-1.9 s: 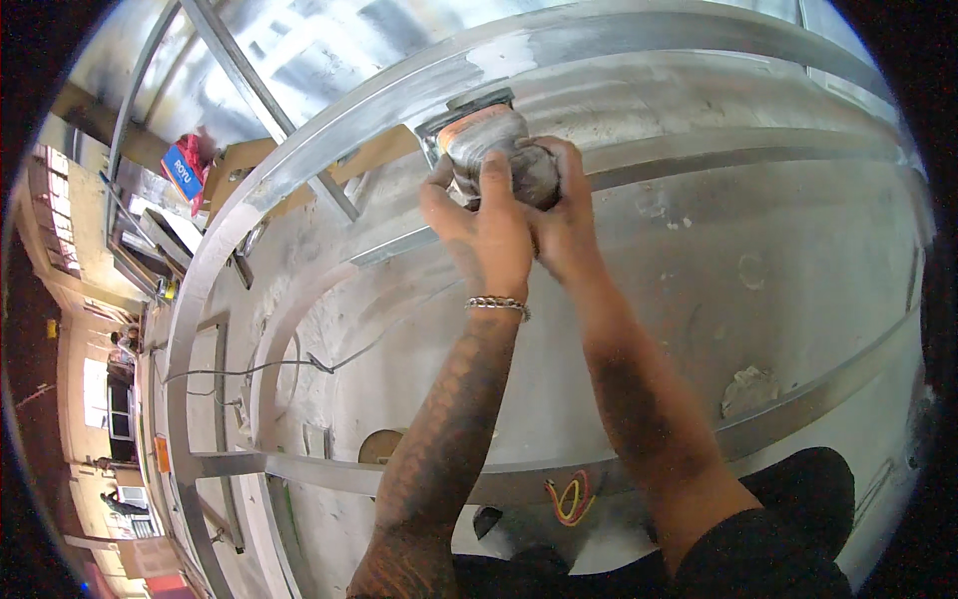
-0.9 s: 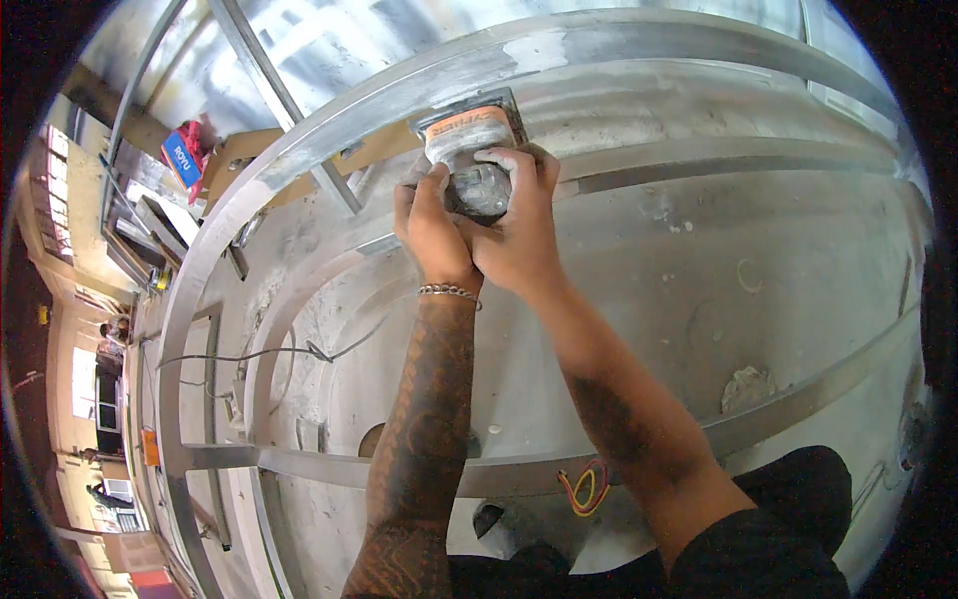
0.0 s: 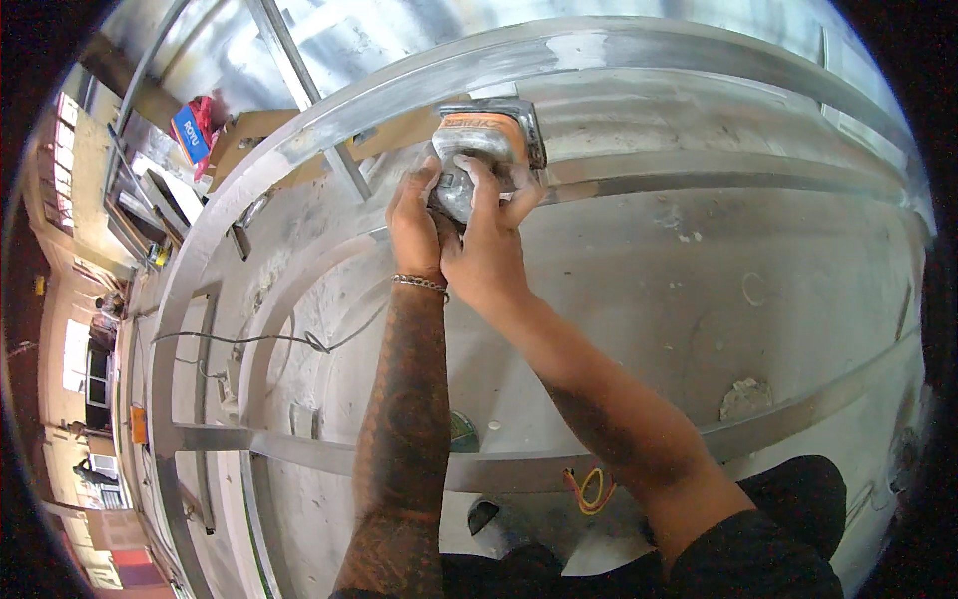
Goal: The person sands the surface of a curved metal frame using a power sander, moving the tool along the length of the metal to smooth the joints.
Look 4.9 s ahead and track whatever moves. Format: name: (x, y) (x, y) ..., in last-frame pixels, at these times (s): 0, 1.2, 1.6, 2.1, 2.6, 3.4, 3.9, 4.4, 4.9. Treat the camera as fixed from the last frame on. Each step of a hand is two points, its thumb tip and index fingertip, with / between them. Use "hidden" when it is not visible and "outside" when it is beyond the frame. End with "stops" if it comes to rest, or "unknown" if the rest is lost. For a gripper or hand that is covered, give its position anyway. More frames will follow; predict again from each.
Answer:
orange and grey power sander: (479, 150) (460, 144) (467, 144) (483, 148) (511, 147) (508, 83) (591, 14) outside outside
left hand: (423, 158)/(439, 154) (379, 134)/(412, 134) (391, 136)/(421, 136) (447, 154)/(452, 169) (527, 150)/(478, 162) (517, 83)/(478, 102) (688, 42)/outside outside (216, 84)/(236, 71)
right hand: (449, 216)/(471, 151) (429, 222)/(420, 151) (439, 226)/(429, 154) (497, 226)/(485, 169) (548, 215)/(549, 157) (555, 155)/(572, 96) outside outside outside

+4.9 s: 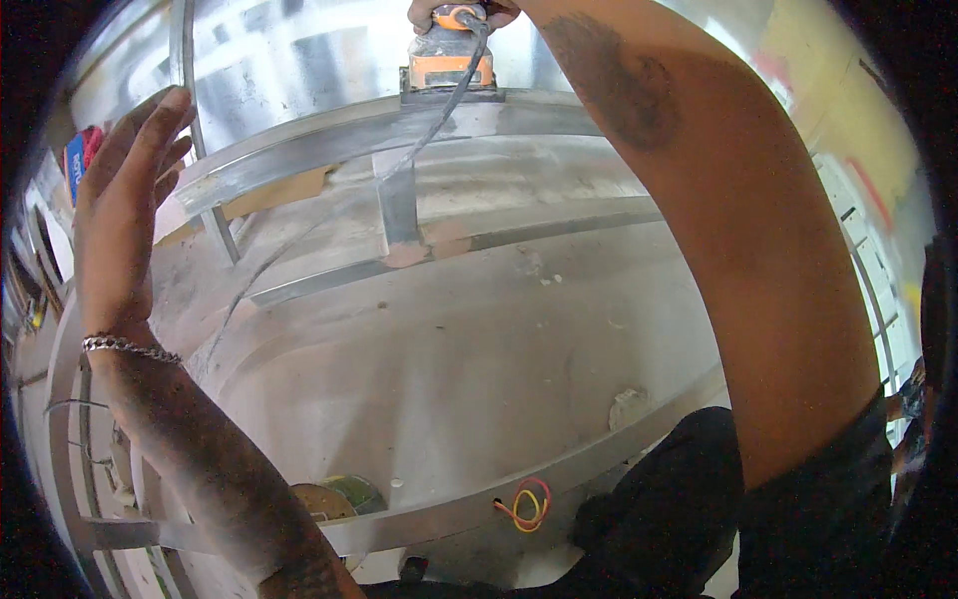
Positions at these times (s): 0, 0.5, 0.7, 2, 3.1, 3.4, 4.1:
orange and grey power sander: (449, 55) (450, 62) (469, 66) (451, 58) (486, 63) (477, 62) (458, 61)
left hand: (168, 99)/(176, 93) (169, 110)/(171, 106) (175, 109)/(173, 105) (215, 121)/(207, 100) (236, 118)/(214, 107) (235, 119)/(213, 106) (244, 107)/(216, 97)
right hand: (420, 24)/(442, 26) (424, 29)/(442, 32) (446, 37)/(464, 41) (425, 25)/(446, 27) (472, 28)/(487, 34) (455, 27)/(474, 32) (474, 30)/(447, 32)

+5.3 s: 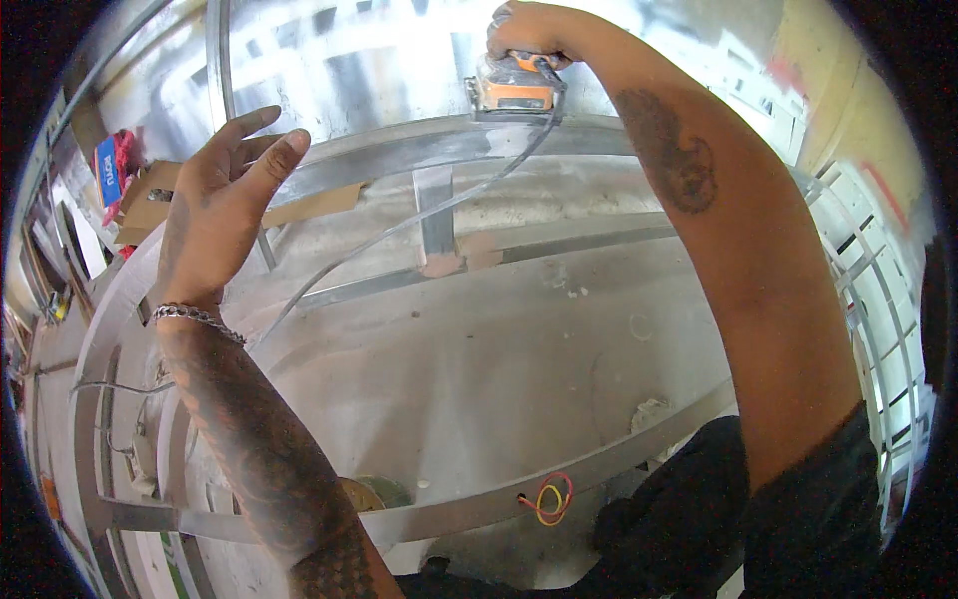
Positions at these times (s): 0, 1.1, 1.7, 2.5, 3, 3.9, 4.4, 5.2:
orange and grey power sander: (513, 85) (483, 86) (489, 89) (502, 88) (524, 83) (481, 86) (494, 83) (509, 83)
left hand: (300, 131)/(266, 119) (316, 133)/(288, 118) unknown
right hand: (517, 63)/(498, 62) (495, 61)/(478, 60) (505, 64)/(486, 65) (511, 61)/(492, 61) (508, 51)/(510, 15) (463, 56)/(470, 38) (472, 54)/(484, 40) (492, 53)/(502, 26)

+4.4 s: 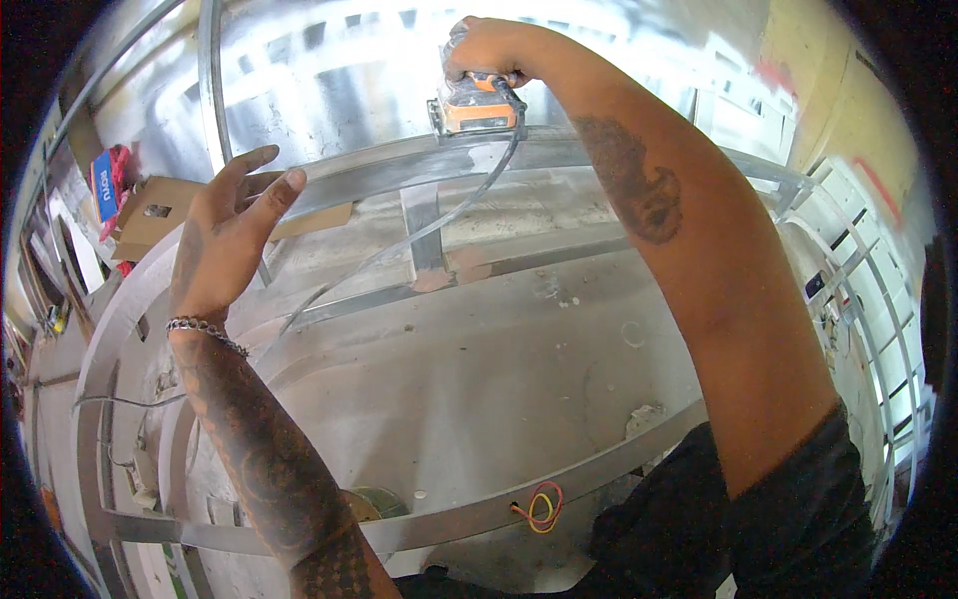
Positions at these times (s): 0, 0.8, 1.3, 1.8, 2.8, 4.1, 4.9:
right hand: (453, 74)/(466, 59) (473, 72)/(483, 44) (438, 75)/(447, 49) (460, 71)/(471, 42) (454, 77)/(453, 55) (446, 76)/(454, 49) (452, 74)/(455, 40)

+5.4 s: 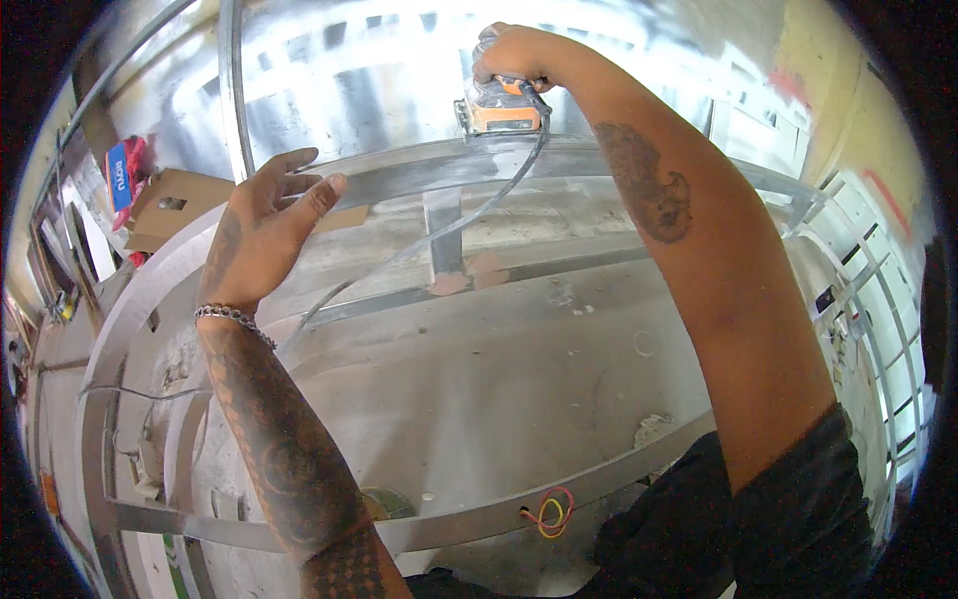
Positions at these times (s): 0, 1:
orange and grey power sander: (501, 105) (530, 109)
right hand: (482, 77)/(478, 44) (512, 78)/(514, 43)

